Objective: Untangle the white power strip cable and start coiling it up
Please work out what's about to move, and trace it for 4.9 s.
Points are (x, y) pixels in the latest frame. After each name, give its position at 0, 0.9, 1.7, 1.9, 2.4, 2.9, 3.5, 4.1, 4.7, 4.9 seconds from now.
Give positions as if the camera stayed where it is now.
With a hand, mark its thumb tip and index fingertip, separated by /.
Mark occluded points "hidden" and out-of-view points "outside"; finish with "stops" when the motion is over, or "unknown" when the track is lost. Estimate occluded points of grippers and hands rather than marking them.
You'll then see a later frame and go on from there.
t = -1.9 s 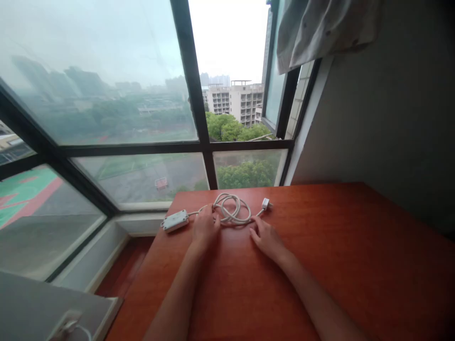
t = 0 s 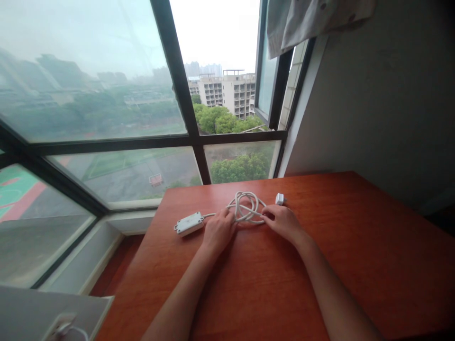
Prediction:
white power strip with cable and plug: (242, 208) (240, 202) (239, 203) (242, 206) (242, 207) (246, 204) stops
left hand: (235, 221)/(234, 219) (229, 213)/(228, 218) (233, 213)/(230, 218) (230, 208)/(228, 217) (225, 204)/(230, 209) (246, 220)/(245, 215) (243, 221)/(242, 218) (231, 216)/(229, 216) (220, 213)/(219, 204) (215, 213)/(216, 206)
right hand: (263, 216)/(263, 217) (277, 211)/(274, 197) (273, 213)/(268, 211) (278, 208)/(271, 202) (266, 215)/(263, 217) (243, 222)/(240, 214) (249, 215)/(244, 213) (272, 200)/(271, 202) (283, 197)/(277, 200) (279, 205)/(276, 204)

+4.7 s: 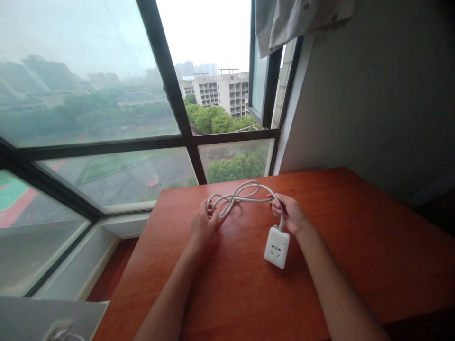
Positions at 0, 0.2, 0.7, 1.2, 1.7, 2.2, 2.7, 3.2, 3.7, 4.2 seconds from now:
left hand: (215, 213)/(214, 204) (210, 213)/(211, 206) (206, 212)/(208, 210) (210, 213)/(212, 209) (218, 210)/(218, 208) (221, 211)/(220, 211) (227, 216)/(225, 212) (219, 209)/(217, 209) (213, 208)/(212, 209) (212, 207)/(210, 205)
right hand: (275, 195)/(271, 198) (272, 203)/(269, 202) (280, 204)/(278, 199) (260, 208)/(255, 208) (242, 228)/(244, 231) (244, 232)/(257, 240) (245, 236)/(256, 242) (238, 243)/(246, 248) (277, 205)/(278, 207) (280, 212)/(280, 213)

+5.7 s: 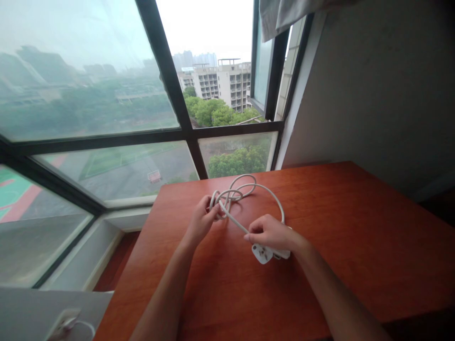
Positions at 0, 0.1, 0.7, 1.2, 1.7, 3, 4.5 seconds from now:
left hand: (222, 205)/(219, 205) (221, 205)/(218, 206) (213, 203)/(211, 205) (218, 204)/(216, 205) (219, 204)/(218, 201) (219, 201)/(220, 206) (229, 221)/(229, 229)
right hand: (246, 239)/(254, 246) (243, 239)/(252, 247) (274, 192)/(272, 190) (266, 192)/(263, 190) (233, 226)/(234, 234) (231, 189)/(224, 189) (231, 185)/(229, 188)

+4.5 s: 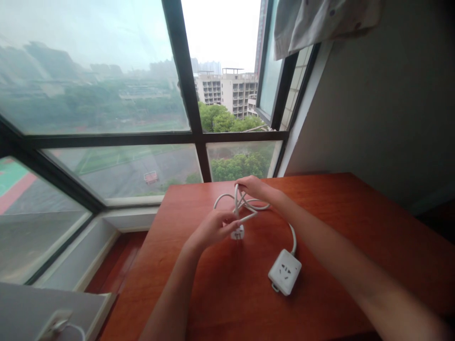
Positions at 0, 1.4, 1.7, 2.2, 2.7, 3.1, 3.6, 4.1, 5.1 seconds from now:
white power strip with cable and plug: (245, 207) (254, 217) (248, 218) (244, 219) (246, 216) (243, 215) stops
left hand: (240, 222)/(239, 230) (246, 210)/(245, 211) (235, 208)/(232, 217) (232, 206)/(233, 212) (234, 207)/(236, 214) (232, 204)/(230, 215) (231, 203)/(230, 214) (231, 204)/(231, 213) (227, 202)/(230, 210)
right hand: (239, 189)/(237, 191) (241, 184)/(239, 194) (253, 188)/(252, 193) (263, 198)/(261, 191) (253, 186)/(252, 183) (248, 185)/(245, 189) (248, 195)/(246, 189) (253, 200)/(256, 195) (258, 213)/(255, 193)

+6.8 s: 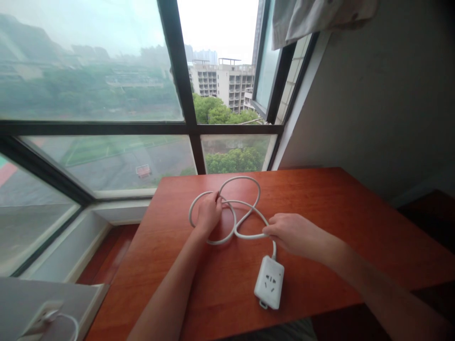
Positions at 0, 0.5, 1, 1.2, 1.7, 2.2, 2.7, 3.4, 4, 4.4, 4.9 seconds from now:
white power strip with cable and plug: (238, 213) (234, 204) (241, 205) (241, 205) (239, 202) (234, 199) (239, 199) (237, 199) (233, 190) (232, 194) (224, 195)
left hand: (222, 198)/(225, 199) (264, 223)/(270, 218) (241, 199)/(244, 201) (235, 196)/(239, 196) (270, 236)/(276, 235) (259, 227)/(267, 219) (218, 199)/(215, 195) (218, 216)/(214, 223) (182, 185)/(187, 183) (188, 193)/(190, 191) (186, 195)/(187, 194)
right hand: (272, 234)/(274, 244) (286, 223)/(289, 230) (289, 308)/(260, 267) (281, 298)/(260, 270) (306, 162)/(293, 164) unknown

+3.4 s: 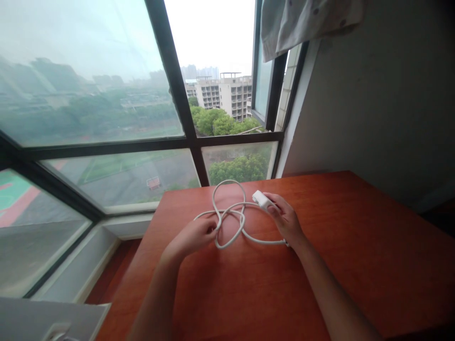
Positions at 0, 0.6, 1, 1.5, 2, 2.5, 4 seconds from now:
white power strip with cable and plug: (237, 213) (232, 204) (231, 208) (223, 209) (229, 210) (227, 214) (230, 220)
left hand: (218, 232)/(214, 240) (181, 201)/(186, 199) (189, 208)/(191, 206) (187, 210)/(187, 209) (185, 203)/(185, 201) (186, 203)/(188, 201) (214, 205)/(216, 205)
right hand: (269, 207)/(263, 195) (271, 206)/(265, 194) (282, 193)/(279, 183) (251, 200)/(238, 197) (218, 254)/(216, 233) (205, 262)/(199, 242) (241, 195)/(242, 206)

